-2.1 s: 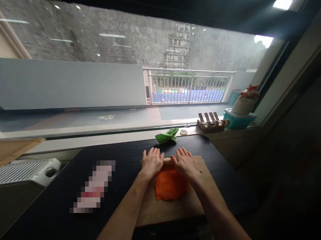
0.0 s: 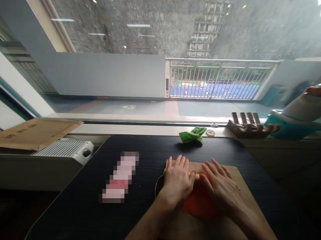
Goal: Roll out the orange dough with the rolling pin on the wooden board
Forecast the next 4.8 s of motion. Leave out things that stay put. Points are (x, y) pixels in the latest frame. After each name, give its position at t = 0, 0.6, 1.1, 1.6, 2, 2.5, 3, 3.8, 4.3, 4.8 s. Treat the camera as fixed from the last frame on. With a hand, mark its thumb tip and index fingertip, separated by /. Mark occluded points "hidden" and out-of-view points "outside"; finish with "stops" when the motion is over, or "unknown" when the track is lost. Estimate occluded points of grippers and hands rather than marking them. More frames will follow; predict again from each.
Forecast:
wooden rolling pin: (198, 177) (199, 179) (197, 168) (198, 165) (198, 188) (200, 194) (199, 189) (201, 203) (205, 224) (203, 217)
left hand: (194, 171)/(189, 160) (195, 174)/(188, 162) (194, 158)/(188, 154) (194, 150)/(189, 147) (189, 187)/(186, 171) (190, 201)/(188, 178) (191, 192)/(188, 174) (193, 206)/(191, 183) (191, 239)/(197, 210) (191, 225)/(190, 195)
right hand: (203, 176)/(202, 166) (204, 180)/(205, 168) (203, 164)/(202, 161) (205, 157)/(206, 154) (208, 212)/(211, 186) (213, 221)/(216, 193) (211, 205)/(213, 183) (208, 214)/(210, 187) outside/(221, 217) outside/(218, 206)

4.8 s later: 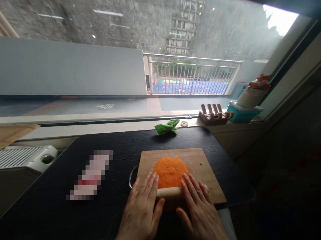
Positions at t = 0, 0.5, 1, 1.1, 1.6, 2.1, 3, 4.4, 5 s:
wooden rolling pin: (170, 193) (170, 181) (169, 173) (170, 182) (170, 172) (171, 170) (174, 189) (175, 200) (172, 197)
left hand: (161, 201)/(160, 178) (163, 180)/(159, 165) (165, 161)/(159, 150) (166, 181)/(162, 163) (166, 163)/(161, 152) (166, 158)/(162, 147) (167, 204)/(170, 183) (165, 215)/(169, 194) (163, 215)/(168, 195)
right hand: (178, 208)/(182, 181) (176, 183)/(179, 164) (174, 160)/(179, 149) (177, 180)/(181, 162) (175, 159)/(179, 148) (176, 154)/(179, 146) (183, 183)/(179, 165) (186, 193)/(184, 171) (181, 188)/(177, 168)

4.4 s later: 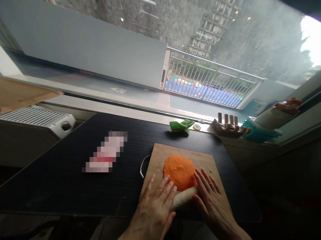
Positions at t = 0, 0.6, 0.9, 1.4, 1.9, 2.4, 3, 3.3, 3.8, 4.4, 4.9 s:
wooden rolling pin: (183, 198) (180, 195) (172, 174) (176, 192) (179, 192) (168, 174) (162, 167) (166, 174) (160, 170) (161, 175) (157, 173)
left hand: (173, 210)/(180, 191) (172, 209)/(179, 192) (164, 180)/(168, 170) (168, 201)/(174, 187) (167, 206)/(175, 192) (156, 185)/(163, 176) (150, 177)/(154, 169) (150, 182)/(159, 174) (151, 184)/(155, 172) (155, 194)/(157, 179) (151, 196)/(152, 182)
right hand: (193, 195)/(194, 173) (189, 188)/(187, 168) (172, 150)/(172, 142) (186, 179)/(184, 163) (185, 181)/(180, 165) (170, 152)/(169, 144) (162, 137)/(162, 133) (173, 155)/(170, 147) (156, 147)/(156, 140) (152, 148)/(153, 139) (139, 148)/(141, 137)

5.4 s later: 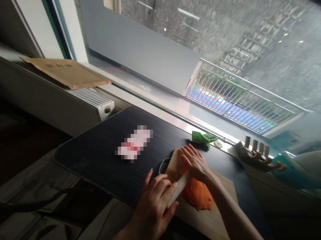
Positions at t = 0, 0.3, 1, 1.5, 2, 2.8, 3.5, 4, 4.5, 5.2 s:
wooden rolling pin: (181, 185) (177, 178) (180, 175) (180, 164) (189, 174) (201, 166) (199, 166) (208, 177) stops
left hand: (175, 198)/(180, 183) (170, 191)/(179, 181) (169, 182)/(180, 175) (166, 168)/(175, 160) (177, 174)/(186, 167) (190, 163)/(200, 162) (194, 156)/(195, 157) (213, 156)/(208, 155) (208, 164)/(203, 157) (213, 163)/(208, 157)
right hand: (181, 156)/(180, 149) (177, 150)/(178, 144) (187, 157)/(188, 152) (187, 145)/(189, 142) (198, 177)/(204, 167) (211, 158)/(210, 154) (209, 164)/(206, 161) (222, 188)/(219, 181) (211, 199)/(216, 185) (216, 195)/(218, 182)

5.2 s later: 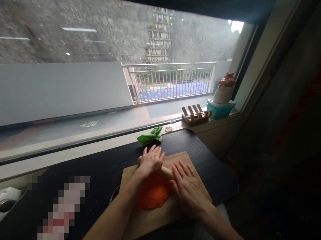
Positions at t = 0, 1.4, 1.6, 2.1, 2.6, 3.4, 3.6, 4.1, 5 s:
wooden rolling pin: (166, 172) (154, 180) (155, 178) (148, 176) (147, 188) (146, 184) (154, 199) (151, 191) (149, 201)
left hand: (163, 154)/(162, 150) (144, 175)/(144, 168) (146, 169)/(146, 162) (140, 170)/(138, 163) (140, 198)/(136, 180) (139, 194)/(138, 178) (143, 238)/(146, 211) (142, 209)/(143, 188) (134, 223)/(139, 201)
right hand: (173, 181)/(172, 167) (159, 186)/(164, 167) (158, 182)/(164, 166) (151, 166)/(156, 157) (152, 181)/(157, 167) (149, 172)/(152, 163) (166, 213)/(167, 187) (158, 189)/(159, 173) (156, 199)/(158, 177)

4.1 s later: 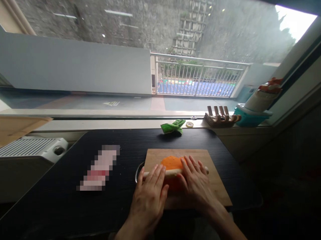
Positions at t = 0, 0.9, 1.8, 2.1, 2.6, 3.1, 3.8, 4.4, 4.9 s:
wooden rolling pin: (173, 173) (171, 181) (152, 175) (163, 181) (165, 184) (155, 183) (169, 182) (171, 181) (161, 180)
left hand: (165, 185)/(167, 168) (157, 194)/(164, 177) (143, 201)/(146, 184) (156, 207)/(162, 195) (163, 213)/(166, 198) (157, 217)/(163, 203) (135, 219)/(144, 208) (145, 221)/(155, 212) (158, 212)/(165, 201)
right hand: (179, 174)/(181, 160) (177, 181)/(180, 163) (133, 150)/(135, 145) (157, 161)/(154, 155) (155, 167)/(151, 155) (123, 177)/(123, 158) (149, 173)/(146, 160) (156, 168)/(152, 160) (147, 160)/(148, 150)

